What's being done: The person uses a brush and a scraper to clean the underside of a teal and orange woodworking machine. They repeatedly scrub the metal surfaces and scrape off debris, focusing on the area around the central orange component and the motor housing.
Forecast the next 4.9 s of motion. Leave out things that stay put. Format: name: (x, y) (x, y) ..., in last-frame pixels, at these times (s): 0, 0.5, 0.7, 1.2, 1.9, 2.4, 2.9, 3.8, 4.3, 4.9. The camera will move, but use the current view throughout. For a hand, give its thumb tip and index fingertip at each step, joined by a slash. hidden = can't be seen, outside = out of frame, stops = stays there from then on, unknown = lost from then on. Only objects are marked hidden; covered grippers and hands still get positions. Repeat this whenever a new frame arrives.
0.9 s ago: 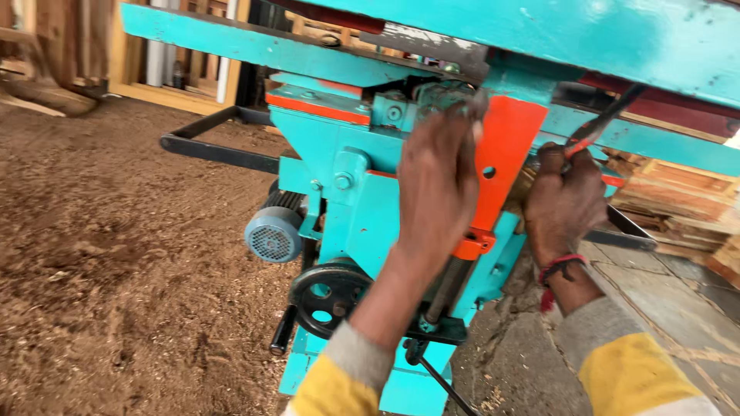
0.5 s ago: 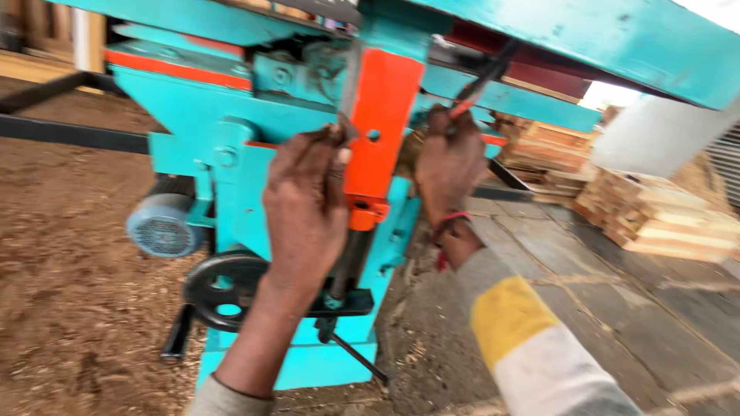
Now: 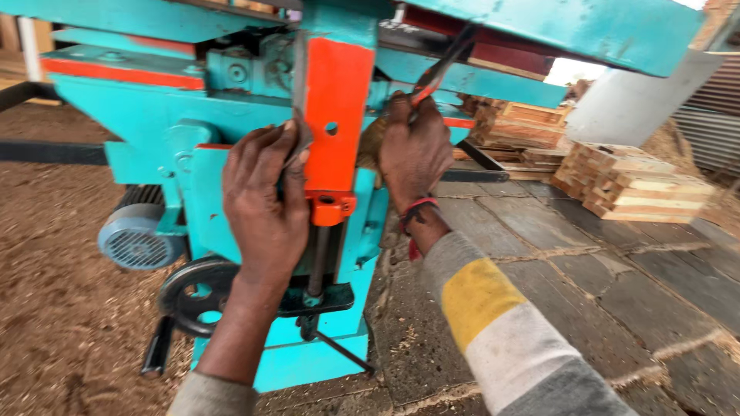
small grey piece of sandpaper: (299, 139) (301, 144) (300, 143) (298, 144) (301, 136) (297, 131) (292, 52) (296, 108) (310, 66) (304, 86)
paintbrush with red and black handle: (421, 95) (425, 103) (420, 106) (416, 102) (414, 104) (409, 103) (409, 104) (412, 108) (418, 108) (419, 107)
left hand: (301, 153)/(295, 129) (297, 163)/(289, 132) (302, 160)/(291, 134) (303, 163)/(292, 140) (294, 143)/(290, 118) (293, 140)/(294, 117) (299, 87)/(294, 74) (290, 137)/(290, 107) (313, 76)/(301, 43) (312, 95)/(303, 72)
right hand: (399, 94)/(407, 108) (405, 104)/(411, 113) (401, 105)/(407, 120) (397, 103)/(401, 121) (396, 104)/(401, 123) (392, 104)/(398, 120) (392, 106)/(396, 122) (394, 108)/(401, 116) (401, 106)/(405, 124) (404, 104)/(406, 124)

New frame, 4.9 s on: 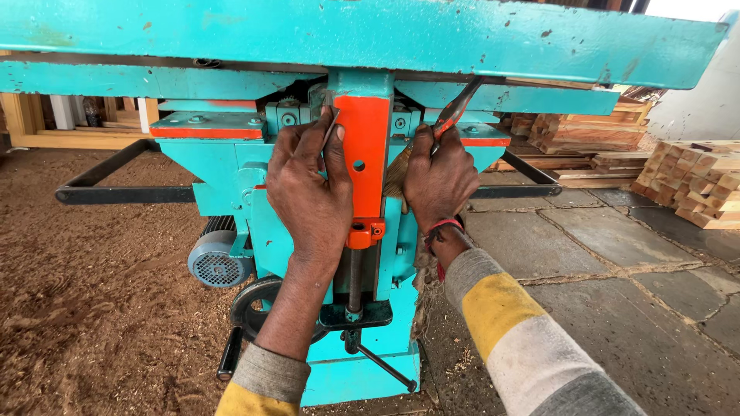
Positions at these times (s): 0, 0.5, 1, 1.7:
small grey piece of sandpaper: (331, 127) (329, 145) (328, 153) (335, 161)
left hand: (337, 133)/(329, 116) (336, 152)/(328, 134) (335, 161)/(326, 142) (336, 172)/(329, 148)

